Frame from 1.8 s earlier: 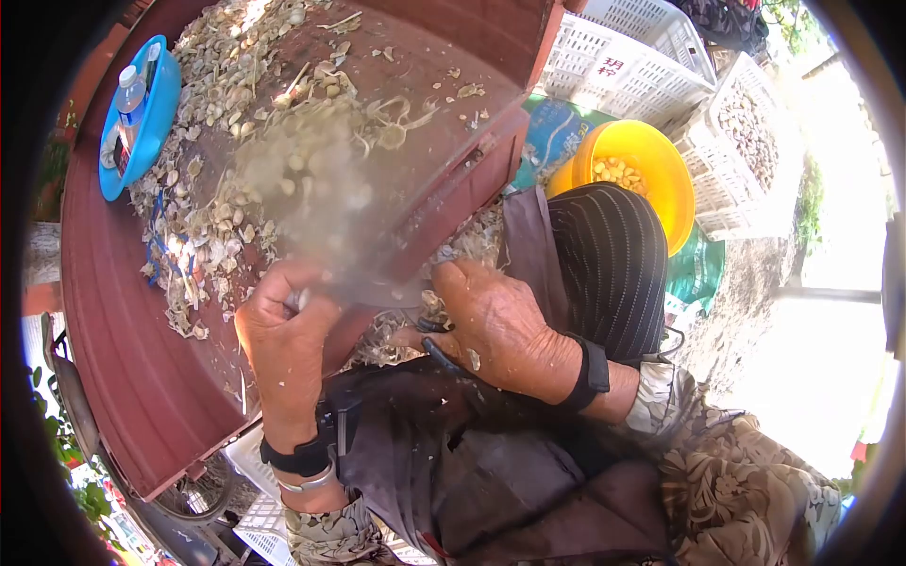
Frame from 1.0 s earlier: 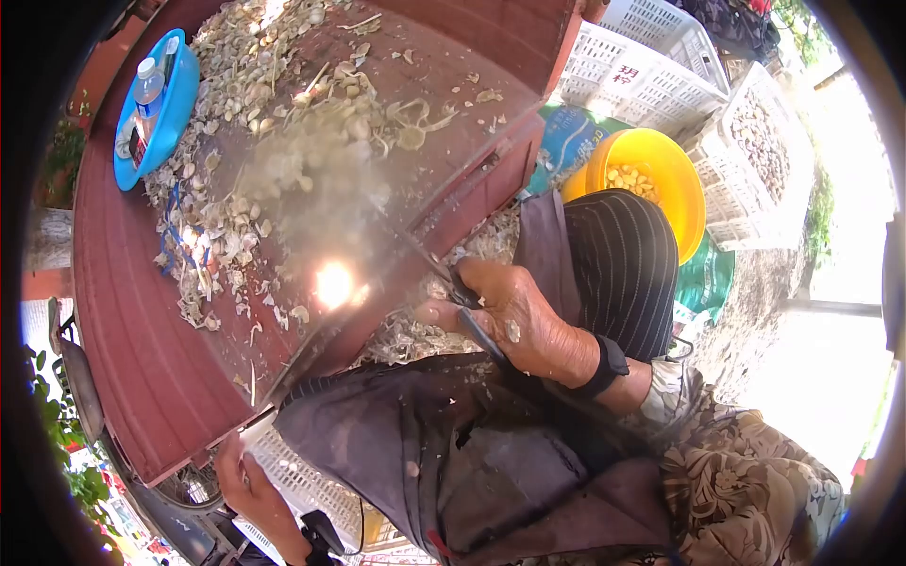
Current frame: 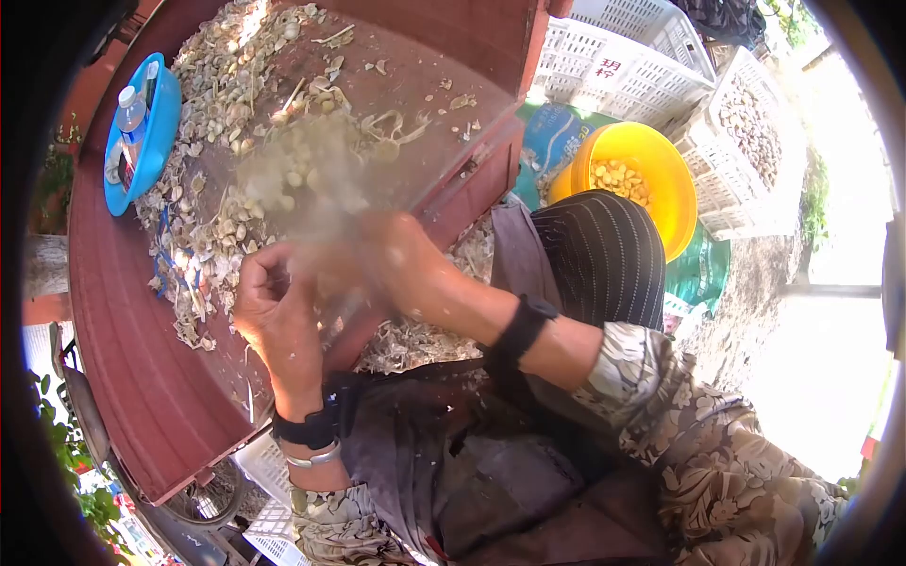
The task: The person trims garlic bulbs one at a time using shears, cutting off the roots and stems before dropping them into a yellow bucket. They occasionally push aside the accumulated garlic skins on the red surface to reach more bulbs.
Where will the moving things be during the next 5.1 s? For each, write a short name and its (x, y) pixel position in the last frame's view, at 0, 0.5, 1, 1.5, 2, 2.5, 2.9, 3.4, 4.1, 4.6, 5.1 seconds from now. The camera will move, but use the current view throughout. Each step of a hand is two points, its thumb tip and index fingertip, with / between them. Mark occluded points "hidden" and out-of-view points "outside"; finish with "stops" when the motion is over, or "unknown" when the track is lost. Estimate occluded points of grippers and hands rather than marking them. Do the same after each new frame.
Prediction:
black-handled metal shears: (371, 272) (294, 205) (346, 274) (387, 315) (513, 233) (494, 226) (480, 197) (473, 191) (471, 206) (466, 211) (465, 202)
small garlic bulb: hidden (304, 271) (285, 292) (302, 318) hidden hidden hidden hidden hidden hidden hidden
left hand: (306, 260)/(297, 250) (292, 277)/(292, 256) (256, 296)/(255, 280) (303, 332)/(287, 312) (257, 502)/(246, 485) (431, 318)/(426, 308) (441, 301)/(439, 298) (448, 304)/(445, 289) (437, 329)/(432, 317) (463, 344)/(458, 341) (449, 321)/(443, 309)
right hand: (340, 253)/(356, 260) (326, 237)/(338, 219) (383, 311)/(399, 268) (429, 339)/(425, 309) (461, 212)/(470, 228) (449, 162)/(474, 215) (480, 155)/(488, 202) (497, 176)/(494, 214) (487, 198)/(489, 230) (482, 203)/(486, 235) (473, 203)/(480, 235)

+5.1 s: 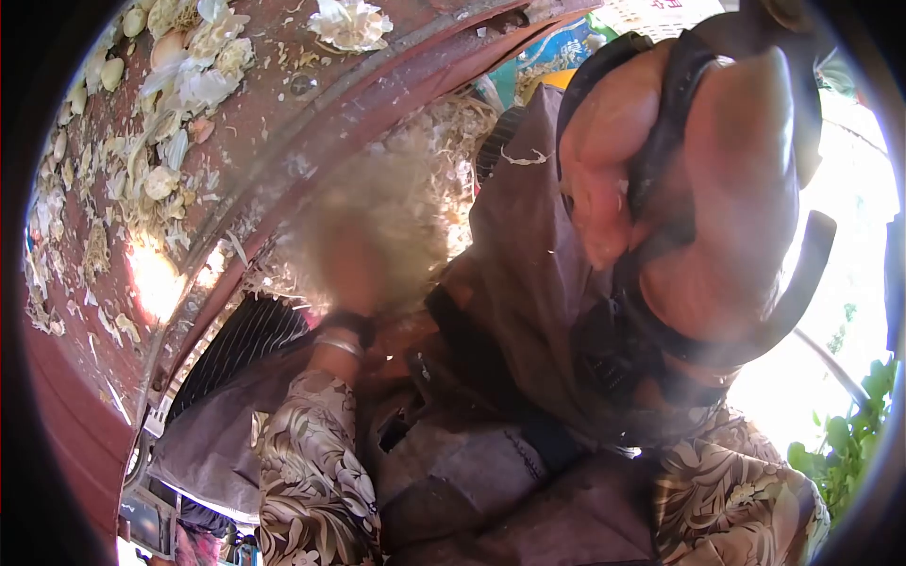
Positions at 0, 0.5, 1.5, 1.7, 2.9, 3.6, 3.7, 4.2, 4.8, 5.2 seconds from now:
black-handled metal shears: (677, 96) (677, 102) hidden hidden (702, 72) (475, 348) (538, 377) (568, 219) (573, 174) (563, 153)
left hand: (371, 245)/(363, 226) (385, 250)/(377, 237) (358, 227)/(353, 212) (364, 229)/(356, 216) (156, 51)/(146, 45) (124, 522)/(75, 459) (165, 548)/(149, 531) unknown

